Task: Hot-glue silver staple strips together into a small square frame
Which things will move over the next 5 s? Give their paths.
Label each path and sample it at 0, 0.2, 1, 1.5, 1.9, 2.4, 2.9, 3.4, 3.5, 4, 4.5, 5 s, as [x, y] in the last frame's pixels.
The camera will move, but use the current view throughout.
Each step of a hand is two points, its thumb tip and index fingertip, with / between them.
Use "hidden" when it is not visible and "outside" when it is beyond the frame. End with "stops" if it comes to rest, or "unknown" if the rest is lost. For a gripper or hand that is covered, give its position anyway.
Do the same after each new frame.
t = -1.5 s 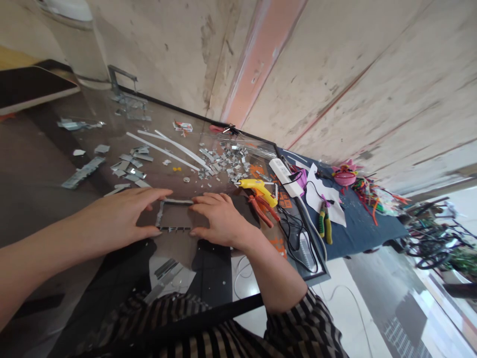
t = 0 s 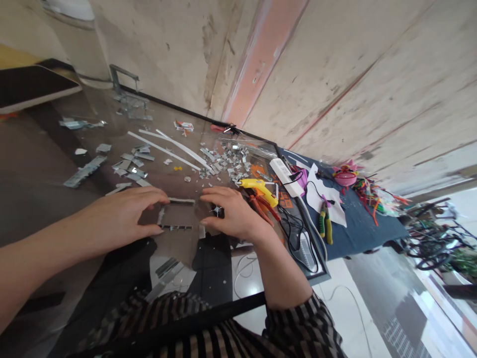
yellow hot glue gun: [257, 187] [257, 187] [257, 187] [257, 187] [257, 187] [257, 187] [251, 182] [253, 183] [253, 183] [226, 180] [221, 182] [219, 183]
small star-shaped metal piece: [217, 210] [217, 210] [218, 217] [220, 230] [216, 223] stops
left hand: [158, 224]/[167, 204] [158, 224]/[167, 202] [162, 222]/[169, 199] [163, 221]/[170, 195] [163, 219]/[170, 191] [159, 218]/[173, 192] [159, 217]/[166, 191] [156, 216]/[165, 191] [157, 218]/[167, 191] [159, 218]/[168, 193] [159, 220]/[175, 197] [160, 220]/[175, 198]
right hand: [201, 221]/[198, 201] [226, 203]/[223, 192] [222, 217]/[218, 216] [222, 226]/[221, 226] [221, 224]/[217, 221] [219, 224]/[214, 223] [256, 193]/[252, 190] [261, 196]/[260, 197] [261, 195]/[260, 197] [243, 196]/[237, 192] [238, 194]/[232, 188] [236, 195]/[230, 186]

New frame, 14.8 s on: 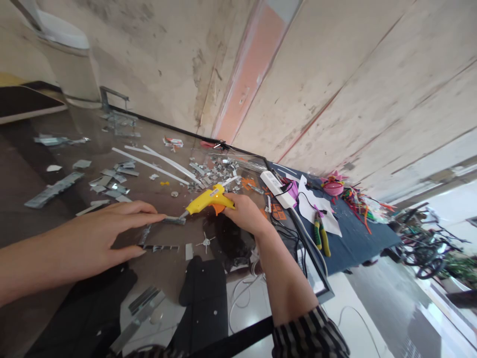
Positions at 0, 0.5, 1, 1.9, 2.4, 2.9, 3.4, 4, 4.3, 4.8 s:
yellow hot glue gun: [209, 200] [208, 198] [210, 199] [213, 198] [210, 199] [213, 197] [212, 198] [205, 192] [200, 196] [210, 196]
left hand: [139, 243]/[161, 219] [139, 243]/[162, 218] [140, 242]/[162, 218] [140, 242]/[163, 218] [140, 242]/[163, 219] [140, 242]/[162, 218] [140, 243]/[163, 219] [141, 243]/[159, 198] stops

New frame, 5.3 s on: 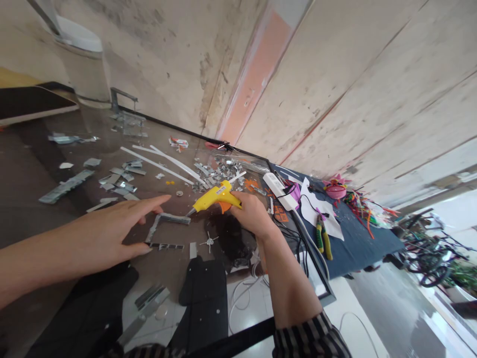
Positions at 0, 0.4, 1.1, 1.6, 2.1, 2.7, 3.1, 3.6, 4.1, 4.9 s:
yellow hot glue gun: [216, 196] [217, 191] [205, 195] [205, 196] [206, 197] [200, 196] [201, 196] [199, 197] [204, 197] [204, 197]
left hand: [147, 240]/[165, 198] [149, 239]/[167, 193] [152, 239]/[165, 184] [156, 237]/[165, 182] [155, 239]/[166, 185] [153, 241]/[167, 184] [155, 240]/[165, 184] [153, 240]/[166, 184] [152, 240]/[162, 182] [155, 238]/[161, 181]
right hand: [235, 208]/[227, 203] [233, 205]/[228, 203] [222, 208]/[217, 205] stops

